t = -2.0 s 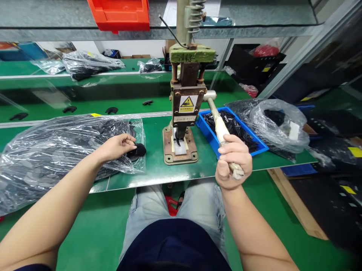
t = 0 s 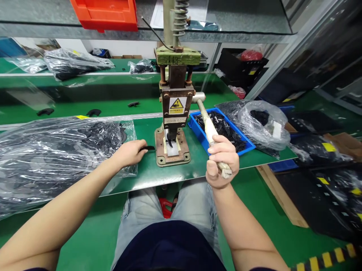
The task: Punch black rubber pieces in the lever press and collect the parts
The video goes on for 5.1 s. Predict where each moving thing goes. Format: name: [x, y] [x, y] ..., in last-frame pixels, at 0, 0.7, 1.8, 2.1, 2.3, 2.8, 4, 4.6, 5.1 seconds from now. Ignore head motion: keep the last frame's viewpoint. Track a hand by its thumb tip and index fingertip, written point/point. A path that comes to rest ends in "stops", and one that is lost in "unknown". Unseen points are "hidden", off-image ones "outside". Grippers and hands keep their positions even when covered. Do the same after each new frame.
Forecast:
tape-wrapped press lever: [210, 131] [209, 129] [210, 130] [228, 109] [245, 76] [250, 78] stops
black crescent rubber piece: [148, 148] [162, 138] [163, 140] [163, 141] [163, 141] [161, 156] [165, 166] [166, 170] [176, 167]
black crescent rubber piece with clip: [170, 142] [170, 142] [170, 142] [170, 142] [168, 141] [168, 162] [171, 174] [171, 174] [182, 171]
left hand: [147, 150]/[145, 149] [168, 140]/[161, 140] [169, 141]/[164, 140] [169, 140]/[164, 141] [169, 140]/[163, 141] [166, 160]/[159, 162] [174, 169]/[165, 171] [171, 163]/[158, 172] [173, 172]/[172, 173]
right hand: [208, 161]/[211, 159] [208, 161]/[211, 159] [209, 160]/[211, 158] [232, 125]/[244, 101] [248, 91]/[263, 48] [169, 163]/[170, 158] [174, 174]/[173, 172] [171, 176]/[168, 174] [186, 161]/[183, 162]

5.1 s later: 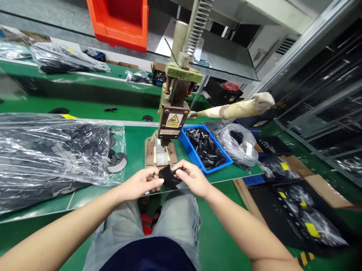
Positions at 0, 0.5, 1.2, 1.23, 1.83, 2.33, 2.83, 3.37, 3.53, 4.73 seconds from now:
tape-wrapped press lever: [233, 111] [233, 111] [233, 111] [233, 111] [233, 111] [233, 111] [233, 111] [229, 112] [233, 111] [199, 145]
small black clip: hidden hidden hidden hidden [210, 145] [174, 181] [167, 192] [157, 151] [159, 149] [162, 150]
left hand: [163, 181]/[161, 182] [152, 187]/[148, 191] [153, 188]/[147, 191] [153, 188]/[147, 191] [152, 188]/[147, 191] [165, 187]/[166, 177] [163, 196]/[166, 191] [151, 153]/[152, 152] [153, 151]/[156, 151] [118, 171]/[120, 163]
right hand: [176, 171]/[173, 171] [186, 117]/[187, 115] [200, 152]/[200, 145] [200, 153]/[200, 146] [210, 145]/[208, 143] [176, 184]/[176, 182] [172, 187]/[171, 189] [236, 133]/[238, 108] [253, 105]/[224, 94] [198, 167]/[198, 169]

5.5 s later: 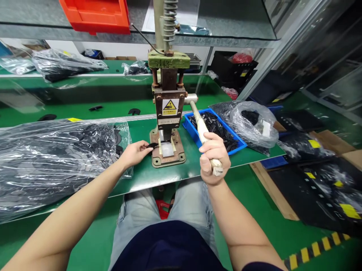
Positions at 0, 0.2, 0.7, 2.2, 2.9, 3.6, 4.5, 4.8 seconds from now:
black crescent rubber piece: [151, 145] [153, 143] [160, 139] [165, 142] stops
black crescent rubber piece: hidden hidden hidden [130, 153] [129, 151] [138, 156] [157, 139] [157, 138]
left hand: [152, 148]/[147, 149] [156, 139]/[149, 142] [166, 141]/[160, 141] [138, 132]/[136, 135] [133, 155]/[135, 150] [143, 155]/[141, 154] [163, 139]/[157, 141] [163, 139]/[156, 141]

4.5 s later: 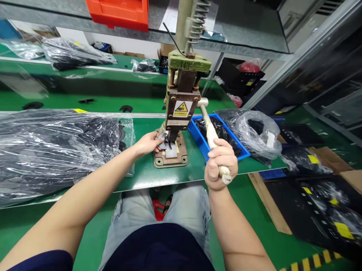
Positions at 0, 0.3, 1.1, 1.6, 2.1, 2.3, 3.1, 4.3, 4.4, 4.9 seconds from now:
tape-wrapped press lever: [212, 135] [212, 135] [213, 135] [233, 124] [257, 92] stops
black crescent rubber piece: [170, 144] [170, 144] [170, 144] [170, 144] [169, 156] [172, 167] [180, 172] stops
black crescent rubber piece: [162, 139] [162, 138] [162, 140] [162, 140] [158, 157] [161, 162] [166, 169] [172, 172] stops
left hand: [168, 139]/[161, 141] [167, 140]/[160, 141] [168, 142]/[159, 140] [170, 141]/[162, 141] [164, 155]/[155, 157] [169, 167]/[159, 165] [174, 173]/[164, 173] [177, 170]/[161, 175] [176, 170]/[165, 170] [176, 172]/[170, 173]
right hand: [211, 162]/[212, 164] [212, 162]/[212, 163] [211, 163]/[213, 164] [237, 137]/[244, 122] [171, 166]/[173, 154] [171, 172]/[169, 169] [175, 177]/[170, 172] [175, 178]/[173, 175] [176, 178]/[174, 175] [183, 171]/[179, 169]

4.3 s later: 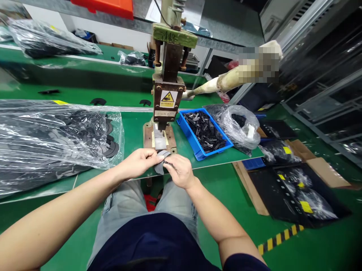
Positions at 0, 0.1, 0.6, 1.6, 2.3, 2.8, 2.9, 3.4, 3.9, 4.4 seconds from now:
small black clip: hidden hidden hidden hidden hidden [212, 127] [207, 133] [167, 169] [166, 174] [157, 135]
left hand: [165, 158]/[151, 163] [165, 157]/[155, 159] [165, 159]/[159, 162] [155, 167]/[152, 171] [157, 170]/[153, 173] [156, 170]/[152, 172] [155, 169]/[152, 171] [162, 174]/[164, 170] [165, 178]/[159, 178] [154, 136]/[152, 137]
right hand: [164, 165]/[162, 163] [165, 165]/[163, 163] [171, 159]/[168, 159] [195, 102]/[194, 101] [194, 124]/[195, 122] [210, 129]/[206, 127] [206, 134]/[201, 133] [169, 170]/[168, 169] [165, 176]/[162, 175] [244, 104]/[250, 74]

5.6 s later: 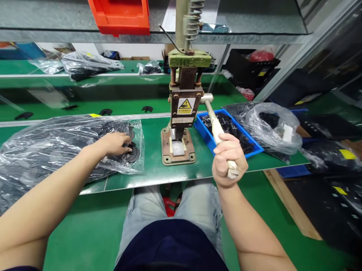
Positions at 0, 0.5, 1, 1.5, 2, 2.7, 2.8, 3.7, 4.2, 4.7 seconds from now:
black crescent rubber piece: [134, 156] [136, 155] [138, 156] [141, 141] [172, 140] [173, 140] [172, 140] [176, 142] stops
black crescent rubber piece: hidden hidden hidden hidden hidden hidden hidden [136, 154] [145, 157] [162, 145]
left hand: [131, 150]/[130, 144] [135, 156]/[135, 153] [136, 160]/[136, 156] [142, 145]/[138, 146] [176, 139]/[169, 141] [177, 141]/[173, 140] [178, 141]/[173, 141] [139, 161]/[133, 155] [143, 161]/[140, 158] [165, 146]/[157, 146]

